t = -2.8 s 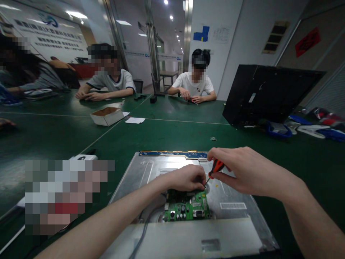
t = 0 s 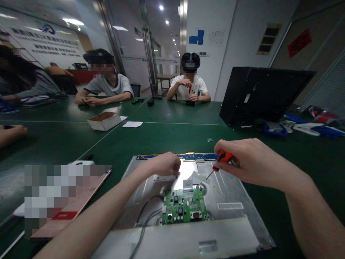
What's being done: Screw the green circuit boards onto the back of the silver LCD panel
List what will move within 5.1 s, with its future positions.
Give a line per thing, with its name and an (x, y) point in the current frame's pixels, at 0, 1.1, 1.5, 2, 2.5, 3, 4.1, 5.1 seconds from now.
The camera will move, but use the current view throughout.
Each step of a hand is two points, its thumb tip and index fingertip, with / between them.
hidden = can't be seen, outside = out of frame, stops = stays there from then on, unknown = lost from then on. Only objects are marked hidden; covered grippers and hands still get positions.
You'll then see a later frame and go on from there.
orange and black screwdriver: (221, 160) (227, 166) (225, 169) (233, 197) (231, 203) (230, 203) (230, 200) (226, 203)
left hand: (176, 175)/(175, 176) (201, 218)/(206, 222) (204, 226)/(206, 222) (208, 225)/(206, 222) (206, 226)/(207, 222) (206, 228)/(207, 222) (205, 222)/(206, 219) (208, 222)/(211, 214)
right hand: (218, 164)/(218, 159) (224, 171)/(224, 166) (221, 175)/(220, 172) (233, 204)/(224, 199) (234, 211)/(226, 208) (234, 211)/(223, 206) (233, 208)/(225, 205) (230, 207)/(226, 209)

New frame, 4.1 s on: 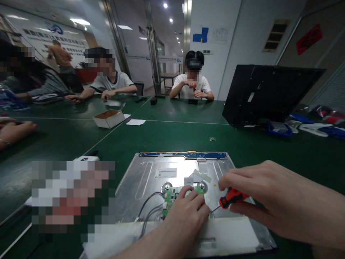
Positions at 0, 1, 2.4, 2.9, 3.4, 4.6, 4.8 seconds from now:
orange and black screwdriver: (230, 198) (225, 201) stops
left hand: (205, 219)/(206, 217) (208, 220)/(211, 212) (208, 228)/(213, 212) (209, 226)/(213, 212) (209, 225)/(213, 213) (208, 221)/(211, 211) (209, 221)/(212, 211)
right hand: (232, 206)/(224, 202) (229, 204)/(225, 206) (228, 205)/(224, 204) (228, 206)/(226, 207) (223, 209)/(219, 206) (229, 203)/(223, 207) (223, 203)/(222, 203)

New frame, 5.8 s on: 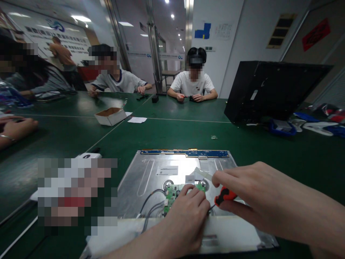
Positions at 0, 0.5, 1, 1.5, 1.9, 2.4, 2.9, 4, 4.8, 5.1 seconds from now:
orange and black screwdriver: (224, 196) (224, 197) (224, 197) (224, 197) (223, 198) (224, 197) (223, 202) (227, 209) (225, 193) (228, 195)
right hand: (225, 203)/(218, 198) (225, 204)/(222, 201) (225, 202)/(221, 202) (227, 201)/(221, 199) (231, 200)/(222, 201) (235, 200)/(223, 200) (217, 204)/(223, 206) (230, 211)/(222, 207) (227, 196)/(221, 175) (225, 191)/(223, 182)

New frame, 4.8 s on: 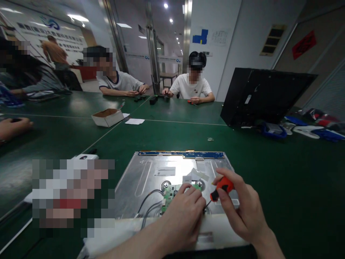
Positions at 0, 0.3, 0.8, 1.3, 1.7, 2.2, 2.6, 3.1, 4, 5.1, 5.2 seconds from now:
right hand: (222, 192)/(217, 173) (220, 188)/(218, 179) (214, 189)/(220, 180) (215, 188)/(218, 172) (217, 193)/(210, 172) (213, 193)/(212, 174) (211, 192)/(213, 176) (214, 193)/(212, 173) (211, 192)/(212, 173) stops

